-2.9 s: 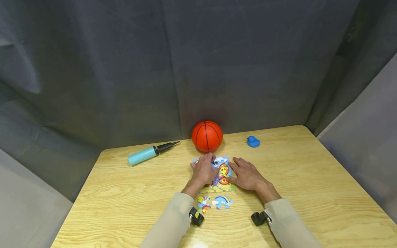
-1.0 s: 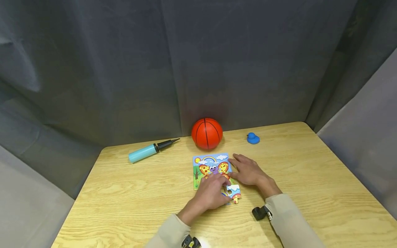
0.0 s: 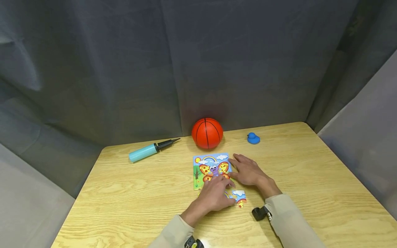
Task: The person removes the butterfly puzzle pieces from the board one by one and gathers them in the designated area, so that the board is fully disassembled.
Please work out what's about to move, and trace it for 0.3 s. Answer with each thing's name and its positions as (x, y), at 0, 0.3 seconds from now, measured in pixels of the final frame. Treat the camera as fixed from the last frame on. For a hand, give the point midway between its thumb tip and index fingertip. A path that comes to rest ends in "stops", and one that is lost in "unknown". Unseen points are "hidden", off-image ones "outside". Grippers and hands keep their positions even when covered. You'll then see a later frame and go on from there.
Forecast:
left hand: (238, 191) (227, 178)

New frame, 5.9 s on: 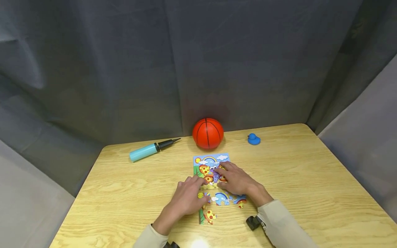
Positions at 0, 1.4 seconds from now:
left hand: (215, 188) (215, 169)

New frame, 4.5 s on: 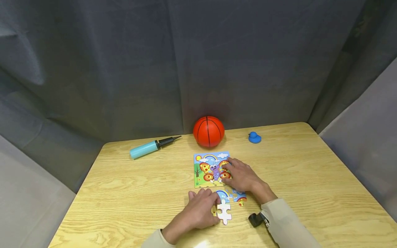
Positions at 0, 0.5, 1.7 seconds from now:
left hand: (224, 211) (226, 210) (221, 172)

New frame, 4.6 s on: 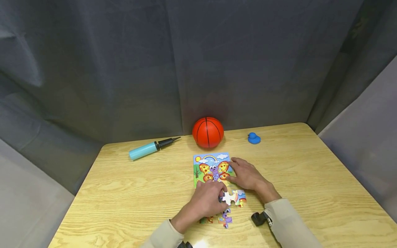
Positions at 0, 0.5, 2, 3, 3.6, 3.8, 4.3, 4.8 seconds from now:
puzzle piece with spotted yellow wing: (230, 198) (240, 210) (243, 213) stops
green puzzle piece with orange wing: hidden (203, 181) (203, 181) (204, 180) (205, 180) (205, 179) (204, 188) (207, 206)
left hand: (232, 197) (240, 210) (210, 177) (209, 176) (208, 172) (207, 170) (207, 181) (210, 198)
right hand: (232, 168) (233, 168) (225, 172) (222, 183) (222, 183) (222, 183) (222, 182) (226, 177)

